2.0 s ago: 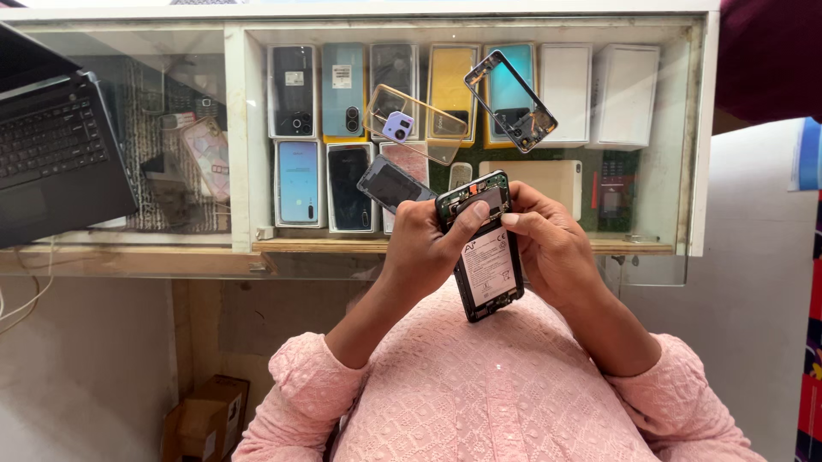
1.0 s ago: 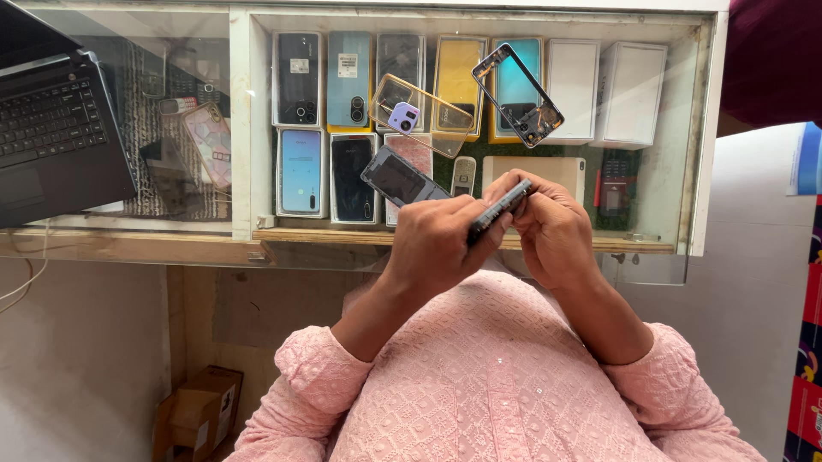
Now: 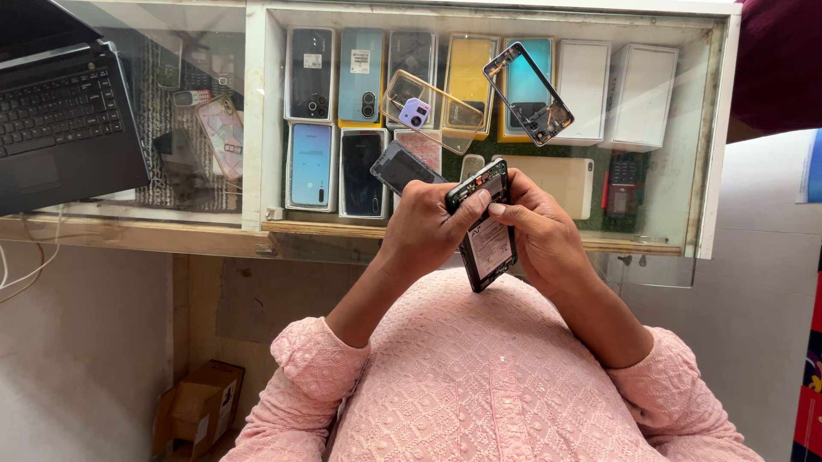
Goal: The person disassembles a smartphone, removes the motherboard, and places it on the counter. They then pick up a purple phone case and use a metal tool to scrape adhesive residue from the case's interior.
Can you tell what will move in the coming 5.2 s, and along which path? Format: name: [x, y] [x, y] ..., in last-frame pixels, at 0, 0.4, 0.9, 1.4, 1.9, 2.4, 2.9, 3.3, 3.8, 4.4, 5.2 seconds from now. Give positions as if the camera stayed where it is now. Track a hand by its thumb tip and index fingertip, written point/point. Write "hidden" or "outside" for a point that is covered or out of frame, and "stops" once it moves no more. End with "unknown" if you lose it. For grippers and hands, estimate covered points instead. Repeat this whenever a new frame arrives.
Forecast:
opened black smartphone: [484, 227] [489, 223] [483, 215] [483, 214] [489, 212] [493, 215] [474, 213] [473, 231] [485, 246] [504, 245] [493, 239]
phone motherboard with copper tape: [479, 187] [477, 183] [474, 178] [478, 179] [470, 174] [463, 168] [456, 163] [467, 179] [482, 198] [505, 203] [497, 191]
small green charging board: hidden hidden hidden hidden hidden hidden [497, 273] [484, 298] [492, 309] [502, 305] [491, 301]
left hand: [487, 194]/[471, 218] [499, 207]/[479, 219] [480, 185]/[470, 210] [485, 191]/[475, 206] [498, 194]/[481, 207] [514, 197]/[492, 209] [438, 158]/[457, 182] [434, 154]/[503, 165] [479, 214]/[522, 188] [511, 233]/[530, 189] [486, 195]/[526, 180]
right hand: [494, 203]/[484, 182] [505, 205]/[493, 184] [493, 209]/[486, 176] [485, 200]/[483, 178] [494, 193]/[494, 175] [502, 196]/[502, 176] [510, 204]/[493, 182] [504, 245]/[491, 223] [542, 193]/[537, 183] [546, 191]/[549, 174] [539, 180]/[541, 174]

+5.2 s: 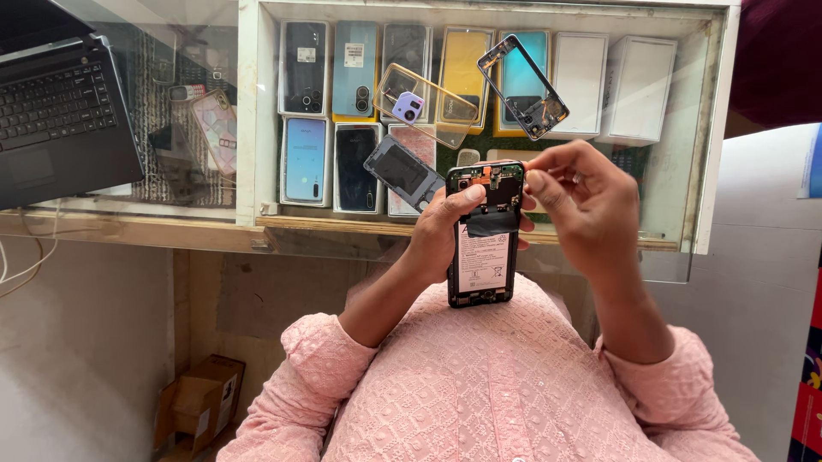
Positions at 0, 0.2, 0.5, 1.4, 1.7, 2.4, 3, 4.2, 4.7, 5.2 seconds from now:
opened black smartphone: [484, 234] [484, 237] [494, 231] [511, 208] [511, 203] [500, 201] [475, 269] outside outside outside
phone motherboard with copper tape: [488, 186] [487, 192] [499, 203] hidden hidden hidden [479, 214] outside outside outside
small green charging board: [482, 296] [480, 295] hidden hidden hidden hidden [469, 338] outside outside outside
left hand: [477, 190]/[519, 175] [486, 201]/[513, 177] [504, 211]/[521, 174] [518, 209]/[529, 149] [516, 205]/[529, 146] [503, 203]/[507, 167] [483, 225]/[515, 203] outside outside outside
right hand: [531, 175]/[532, 168] [531, 208]/[534, 197] [533, 208]/[538, 197] [510, 201]/[531, 182] [513, 198]/[531, 182] [523, 200]/[525, 192] [547, 256]/[546, 238] outside outside outside

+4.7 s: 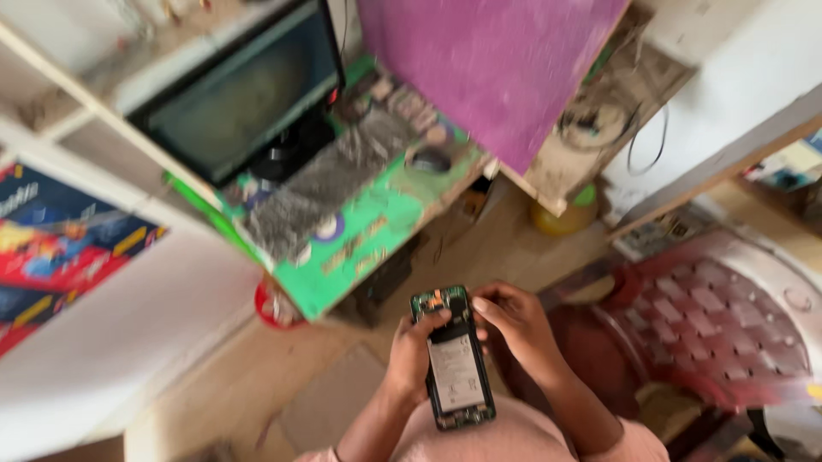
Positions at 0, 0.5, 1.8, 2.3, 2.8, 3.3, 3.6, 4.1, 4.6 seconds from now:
opened black smartphone: [453, 358] [456, 307] [553, 218] [558, 217] [558, 217] [554, 216] [555, 213] [529, 218] [476, 280]
phone motherboard with copper tape: [441, 308] [446, 261] [529, 179] [533, 179] [532, 179] [530, 178] [531, 175] [496, 189] [434, 259]
metal tweezers: hidden hidden hidden hidden hidden hidden hidden [585, 184] [495, 186]
small green charging board: [466, 416] [467, 359] [581, 257] [587, 256] [589, 256] [585, 255] [586, 252] [572, 251] [529, 306]
left hand: [444, 313]/[467, 308] [448, 263]/[469, 252] [533, 176]/[543, 172] [539, 175]/[545, 171] [538, 176]/[544, 172] [535, 177]/[544, 170] [538, 173]/[545, 169] [506, 188]/[509, 171] [445, 255]/[442, 231]
right hand: [480, 305]/[475, 309] [546, 199]/[543, 196] unknown

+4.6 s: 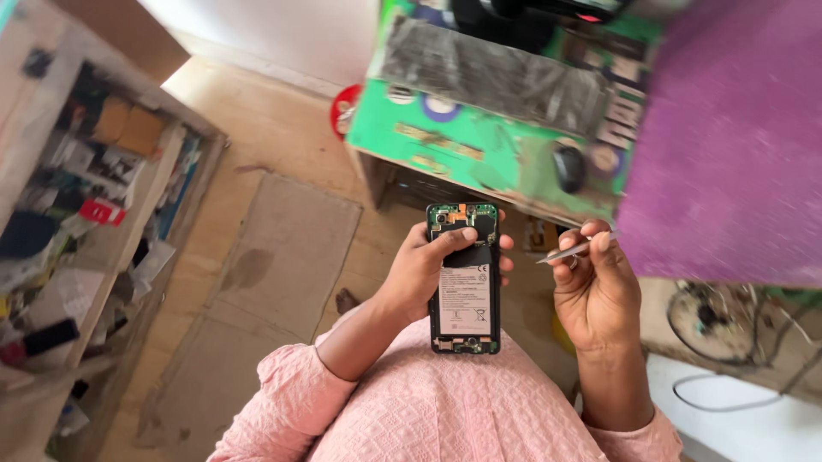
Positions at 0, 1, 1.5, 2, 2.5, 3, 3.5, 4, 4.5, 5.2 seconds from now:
opened black smartphone: [464, 278] [158, 294] [65, 243] outside outside outside outside outside outside outside
phone motherboard with copper tape: [462, 225] outside outside outside outside outside outside outside outside outside
metal tweezers: [581, 248] [185, 191] [42, 125] outside outside outside outside outside outside outside
small green charging board: [466, 344] [187, 349] [104, 277] [37, 191] outside outside outside outside outside outside
left hand: [472, 233]/[497, 217] [113, 252]/[155, 226] [1, 211]/[43, 182] outside outside outside outside outside outside outside
right hand: [604, 241]/[587, 234] [167, 207]/[196, 175] [32, 140]/[48, 118] outside outside outside outside outside outside outside

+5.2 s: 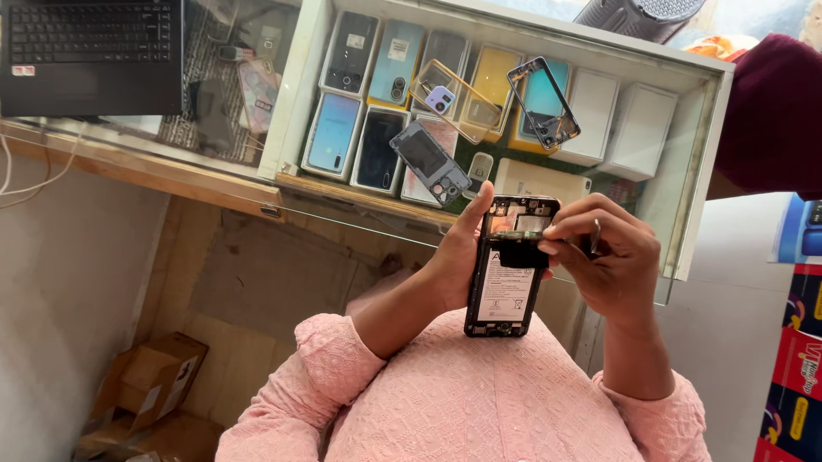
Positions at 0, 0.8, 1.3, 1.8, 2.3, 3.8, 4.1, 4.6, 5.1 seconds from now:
opened black smartphone: [510, 267] [465, 251] [445, 241] [457, 233] [470, 221] [478, 220] [470, 224] stops
phone motherboard with copper tape: [518, 246] [560, 221] [538, 220] [544, 214] stops
metal tweezers: [596, 236] [611, 233] [578, 238] [598, 240] hidden [575, 285] [548, 271] [530, 276] [556, 267]
small green charging board: [497, 329] [471, 308] [461, 291] [476, 281] [485, 276] [500, 275] [494, 280] stops
left hand: [483, 181]/[548, 213] [424, 197]/[491, 206] [399, 196]/[460, 201] [412, 187]/[471, 193] [424, 171]/[490, 186] [455, 174]/[498, 176] [459, 183]/[488, 180] [465, 189]/[481, 177] [457, 187]/[490, 185]
right hand: [543, 238]/[554, 233] [585, 226]/[588, 224] [550, 217]/[556, 215] [573, 217]/[578, 237] outside [533, 272]/[539, 258] [516, 273]/[515, 260] [506, 285]/[504, 267] [512, 274]/[522, 260]

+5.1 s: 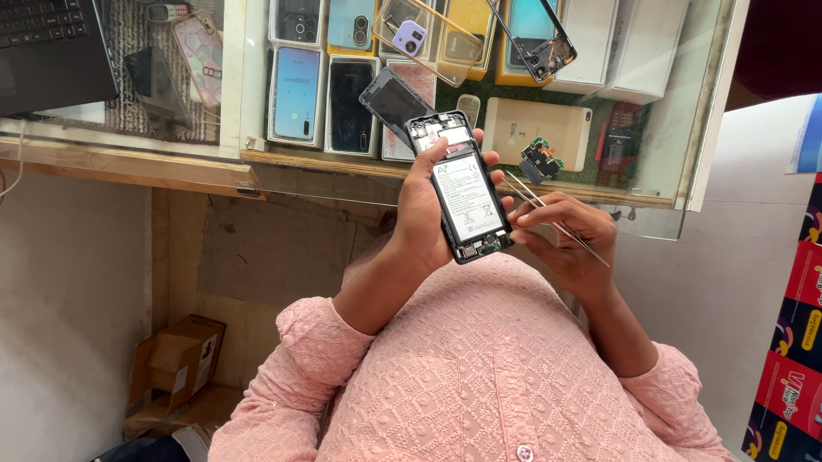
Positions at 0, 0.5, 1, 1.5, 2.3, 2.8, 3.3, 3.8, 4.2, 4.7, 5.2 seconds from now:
opened black smartphone: [460, 187] [456, 184] [445, 180] [449, 190] [434, 181] [442, 182] [439, 186] [445, 186] [447, 184] [447, 180] [417, 158]
metal tweezers: [557, 221] [601, 237] [562, 278] [543, 289] [613, 276] [563, 210] [535, 224] [563, 204] [560, 193] [576, 195] [596, 197]
small green charging board: [487, 245] [486, 239] [483, 230] [486, 232] [484, 232] [498, 229] [494, 227] [501, 226] [501, 225] [523, 225] [539, 194]
left hand: [440, 143]/[477, 135] [431, 138]/[474, 128] [406, 137]/[453, 118] [419, 149]/[456, 132] [404, 151]/[436, 112] [461, 188]/[451, 111] [460, 197]/[450, 129] [468, 200]/[462, 132] [469, 195]/[468, 126] [469, 191]/[468, 130] [411, 147]/[425, 111]
right hand: [510, 233]/[519, 218] [583, 239]/[576, 205] [529, 249]/[532, 241] [517, 254]/[517, 250] [599, 273]/[571, 254] [519, 226]/[526, 214] [515, 223]/[522, 202] [517, 216]/[522, 213] [514, 210]/[519, 210] [529, 208]/[536, 209] [551, 201]/[557, 183]

